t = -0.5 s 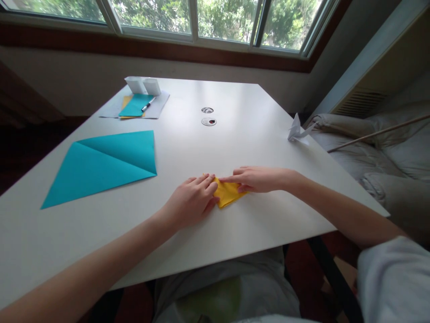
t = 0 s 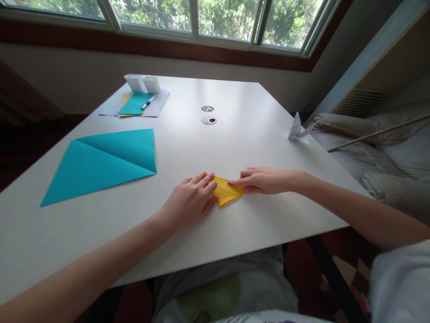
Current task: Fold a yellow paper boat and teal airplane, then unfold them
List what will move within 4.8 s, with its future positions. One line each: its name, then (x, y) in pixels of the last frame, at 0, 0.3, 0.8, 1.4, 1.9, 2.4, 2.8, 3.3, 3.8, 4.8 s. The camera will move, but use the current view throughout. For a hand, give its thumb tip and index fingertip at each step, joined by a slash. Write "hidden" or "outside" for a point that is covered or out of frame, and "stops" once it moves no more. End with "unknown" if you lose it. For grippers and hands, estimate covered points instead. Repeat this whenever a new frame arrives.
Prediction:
yellow origami paper: (225, 191) (226, 191) (227, 190) (218, 183) (216, 188) (220, 191) (220, 190) (223, 187) (223, 194) (224, 195)
left hand: (216, 196)/(216, 189) (216, 196)/(216, 189) (216, 194)/(217, 187) (207, 191)/(205, 181) (209, 189)/(207, 179) (211, 188)/(211, 174) (212, 184)/(217, 178) (204, 183)/(208, 183) (206, 184)/(207, 189) (212, 208)/(223, 197)
right hand: (245, 190)/(229, 187) (259, 197)/(243, 190) (265, 196)/(252, 192) (233, 189)/(225, 181) (233, 202)/(226, 196) (226, 190)/(225, 167) (225, 189)/(226, 167) (228, 183)/(234, 182) (231, 188)/(226, 192) (240, 198)/(225, 195)

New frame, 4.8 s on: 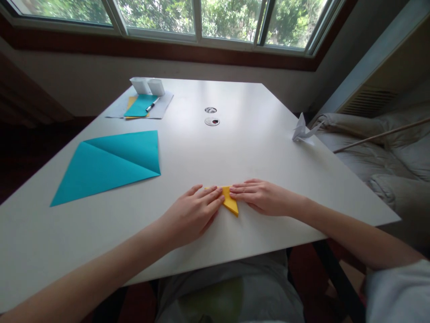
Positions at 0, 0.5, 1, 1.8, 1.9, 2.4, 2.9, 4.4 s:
yellow origami paper: (228, 198) (227, 200) (227, 197) (233, 183) (233, 184) (220, 171) (215, 168) (222, 165)
left hand: (215, 211)/(227, 200) (216, 213)/(227, 201) (212, 214)/(225, 202) (221, 187)/(222, 188) (222, 186)/(224, 187) (212, 174)/(213, 172) (208, 173)/(211, 167) (204, 170)/(205, 163)
right hand: (244, 201)/(228, 198) (243, 211)/(227, 200) (251, 226)/(234, 217) (232, 167)/(230, 165) (230, 168)/(228, 165) (227, 188)/(221, 169) (228, 182)/(222, 171) (239, 158)/(235, 162)

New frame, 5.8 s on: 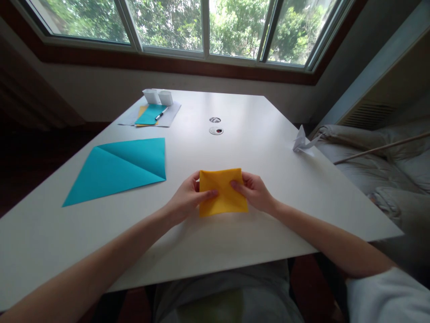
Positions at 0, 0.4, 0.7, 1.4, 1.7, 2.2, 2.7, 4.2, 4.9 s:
yellow origami paper: (222, 191) (228, 169) (226, 172) (231, 188) (228, 187) (231, 172) (212, 167) (222, 173) (218, 168)
left hand: (220, 192)/(215, 178) (216, 186)/(211, 176) (211, 184)/(209, 171) (220, 201)/(223, 173) (223, 199)/(226, 171) (208, 178)/(206, 168) (194, 169)/(193, 159) (204, 175)/(211, 168) (193, 162)/(185, 146)
right hand: (232, 184)/(227, 181) (242, 168)/(237, 165) (243, 169)/(240, 165) (238, 175)/(235, 181) (234, 179)/(230, 175) (249, 163)/(251, 163) (251, 162)/(252, 154) (243, 173)/(245, 163) (255, 160)/(252, 157)

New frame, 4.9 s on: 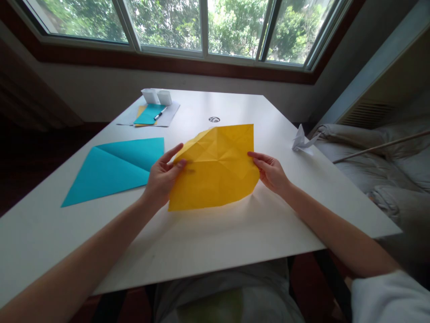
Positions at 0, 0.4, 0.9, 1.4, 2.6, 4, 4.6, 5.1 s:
yellow origami paper: (216, 167) (223, 172) (222, 175) (220, 175) (213, 213) (220, 177) (222, 188) (225, 172)
left hand: (191, 161)/(183, 145) (198, 170)/(198, 161) (201, 171)/(200, 162) (198, 168)/(195, 162) (206, 187)/(213, 169) (202, 173)/(200, 164) (201, 178)/(203, 166) (192, 172)/(192, 165)
right hand: (253, 159)/(250, 155) (250, 167)/(245, 161) (245, 172)/(242, 164) (249, 165)/(245, 162) (258, 172)/(246, 165) (246, 170)/(242, 162) (257, 159)/(253, 153) (260, 156)/(259, 147)

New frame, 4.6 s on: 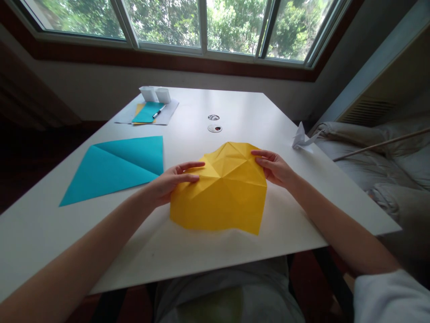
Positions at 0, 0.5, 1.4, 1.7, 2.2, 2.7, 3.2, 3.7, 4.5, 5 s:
yellow origami paper: (222, 187) (224, 171) (223, 175) (222, 175) (218, 182) (220, 177) (220, 183) (222, 176) (221, 191) (221, 190)
left hand: (200, 176)/(202, 164) (191, 170)/(191, 163) (190, 167)/(189, 162) (190, 167)/(188, 164) (208, 180)/(209, 170) (209, 180)/(211, 176) (208, 186)/(209, 172) (205, 178)/(206, 169) (209, 191)/(215, 181) (209, 187)/(213, 185)
right hand: (257, 158)/(253, 151) (261, 154)/(259, 145) (260, 163)/(255, 157) (258, 163)/(254, 160) (249, 172)/(247, 168) (249, 169)/(246, 166) (244, 181)/(238, 170) (242, 184)/(239, 171) (239, 188)/(233, 180) (238, 186)/(235, 185)

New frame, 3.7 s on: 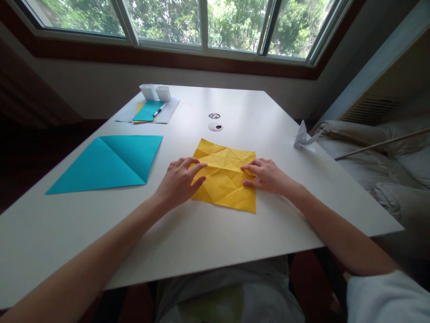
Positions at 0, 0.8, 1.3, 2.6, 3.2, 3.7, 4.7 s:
yellow origami paper: (224, 175) (222, 190) (222, 189) (225, 197) (224, 194) (223, 193) (226, 161)
left hand: (206, 177)/(207, 168) (210, 190)/(216, 180) (210, 186)/(214, 184) (213, 189)/(212, 180) (215, 189)/(216, 182) (216, 186)/(219, 185) (210, 166)/(197, 156)
right hand: (243, 183)/(241, 170) (241, 187)/(235, 179) (239, 185)/(236, 184) (239, 188)/(236, 180) (238, 186)/(233, 183) (236, 186)/(231, 185) (242, 166)/(241, 165)

